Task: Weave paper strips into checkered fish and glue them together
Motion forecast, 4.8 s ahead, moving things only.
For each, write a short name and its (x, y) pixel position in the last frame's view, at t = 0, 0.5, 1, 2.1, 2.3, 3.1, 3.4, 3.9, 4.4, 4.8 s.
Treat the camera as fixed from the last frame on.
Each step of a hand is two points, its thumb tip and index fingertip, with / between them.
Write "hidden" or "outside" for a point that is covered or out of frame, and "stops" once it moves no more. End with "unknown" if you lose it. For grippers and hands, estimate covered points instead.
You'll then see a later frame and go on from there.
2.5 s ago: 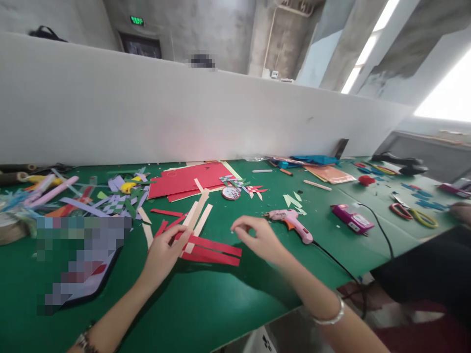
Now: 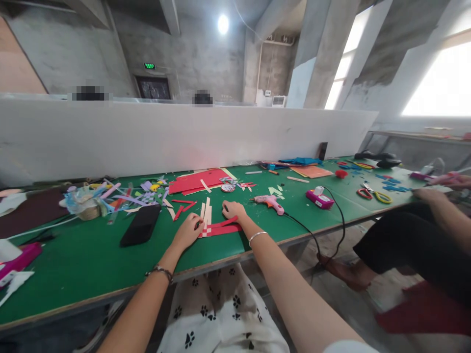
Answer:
woven red and cream paper strips: (211, 226) (211, 228) (211, 228) (211, 228) (211, 228) (211, 227) (209, 232) (198, 233) (184, 210) (184, 188)
scissors with red and yellow handles: (371, 192) (371, 192) (371, 192) hidden hidden (308, 171) (230, 204) (219, 212) (224, 207) (233, 201)
left hand: (203, 223)/(204, 226) (199, 225)/(201, 222) (133, 223)/(134, 221) unknown

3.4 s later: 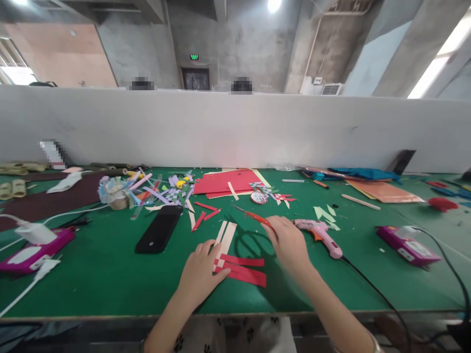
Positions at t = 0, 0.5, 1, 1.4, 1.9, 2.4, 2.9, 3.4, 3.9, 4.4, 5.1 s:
woven red and cream paper strips: (230, 259) (217, 258) (203, 228) (207, 198) (205, 200) (200, 199) (201, 198) (202, 203) stops
scissors with red and yellow handles: (258, 218) (237, 220) (241, 214) (243, 205) (230, 227) (229, 231) (230, 229) (231, 231) (230, 232) (230, 229) (232, 222)
left hand: (222, 267)/(221, 248) (207, 260)/(208, 251) (197, 227)/(197, 229) (202, 194)/(196, 179) (201, 194)/(196, 198) (194, 192)/(192, 192) (197, 197)/(196, 197) (202, 196)/(200, 202) (203, 197)/(201, 199) stops
right hand: (263, 223)/(263, 232) (242, 228)/(245, 225) (248, 225)/(250, 212) (246, 215)/(249, 213) (231, 239)/(241, 237) (232, 245)/(238, 241) (234, 241)/(238, 236) (232, 244)/(239, 241) (232, 246)/(239, 243) (235, 241)/(244, 239) (233, 237)/(240, 236)

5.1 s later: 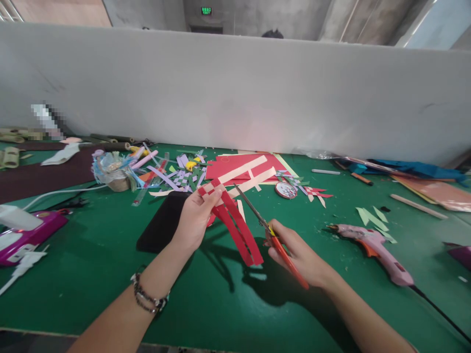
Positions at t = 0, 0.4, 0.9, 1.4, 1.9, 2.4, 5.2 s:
woven red and cream paper strips: (229, 203) (230, 200) (231, 197) (231, 195) (208, 192) (258, 279) (244, 269)
scissors with red and yellow handles: (271, 234) (270, 237) (272, 234) (272, 231) (273, 222) (270, 234) (267, 198)
left hand: (225, 189)/(221, 191) (220, 187)/(217, 196) (221, 190)/(219, 192) (219, 188)/(215, 197) (200, 189)/(189, 202) (254, 265)/(246, 268) (231, 261)/(231, 264)
right hand: (265, 249)/(274, 247) (262, 251)/(275, 246) (262, 245)/(277, 241) (267, 240)/(273, 235) (271, 228)/(281, 234) (301, 240)/(298, 239) unknown

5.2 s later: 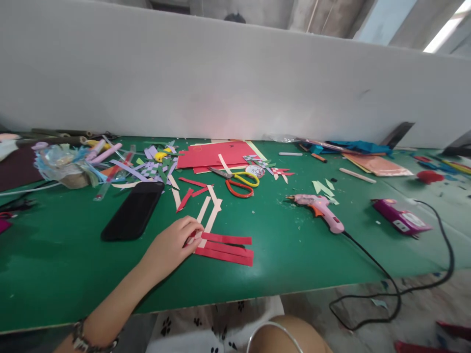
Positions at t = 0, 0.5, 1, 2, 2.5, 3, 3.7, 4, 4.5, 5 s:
pink hot glue gun: (319, 206) (317, 205) (288, 208) (238, 212) (238, 213) (238, 212) (237, 211) (243, 206) (256, 199) (257, 197)
left hand: (201, 236)/(202, 239) (195, 237)/(195, 243) (190, 238)/(195, 244) (192, 239)/(195, 245) (192, 239)/(196, 244) (191, 239)/(194, 245) (192, 239)/(194, 245) (193, 239)/(195, 243) (193, 240)/(198, 239) (193, 240)/(198, 238)

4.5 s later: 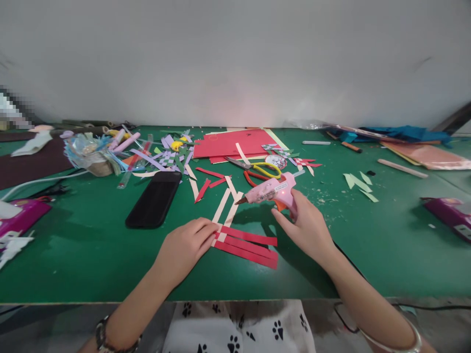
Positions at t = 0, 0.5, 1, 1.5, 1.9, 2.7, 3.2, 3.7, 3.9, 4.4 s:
woven red and cream paper strips: (232, 236) (231, 236) (232, 237) (232, 236) (232, 237) (227, 214) (217, 227) (222, 227) (220, 233) (222, 233)
pink hot glue gun: (277, 191) (279, 190) (283, 188) (284, 188) (287, 187) (309, 176) (337, 169) (337, 169) (334, 169) (327, 170)
left hand: (212, 233)/(217, 232) (212, 233)/(217, 231) (212, 232)/(217, 229) (212, 232)/(216, 230) (218, 247)/(219, 230) (209, 220)/(210, 222) (196, 208)/(202, 215) (209, 220)/(210, 218) (205, 229)/(206, 215) (214, 249)/(222, 244)
right hand: (274, 208)/(282, 199) (273, 208)/(282, 204) (277, 206)/(286, 201) (278, 206)/(287, 202) (280, 204)/(290, 202) (296, 195)/(307, 197) (319, 187)/(324, 191) (318, 187)/(323, 191) (316, 188)/(320, 191) (311, 190)/(317, 193)

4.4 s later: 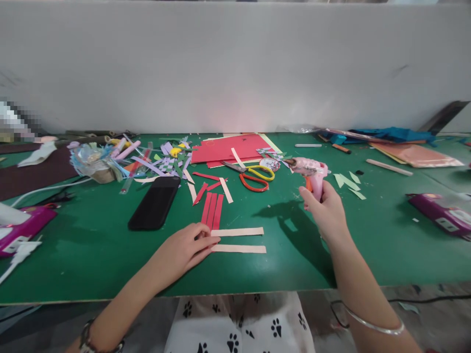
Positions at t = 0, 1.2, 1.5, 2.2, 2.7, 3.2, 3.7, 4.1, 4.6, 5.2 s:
pink hot glue gun: (313, 171) (312, 171) (315, 175) (292, 204) (265, 214) (255, 216) (252, 218) stops
right hand: (299, 189)/(305, 192) (298, 189)/(305, 191) (302, 194)/(309, 196) (285, 222)/(296, 220) (267, 231)/(273, 225) (259, 236)/(264, 227) (257, 235)/(259, 222) (255, 234)/(259, 222) (254, 232)/(256, 220) (261, 234)/(257, 220)

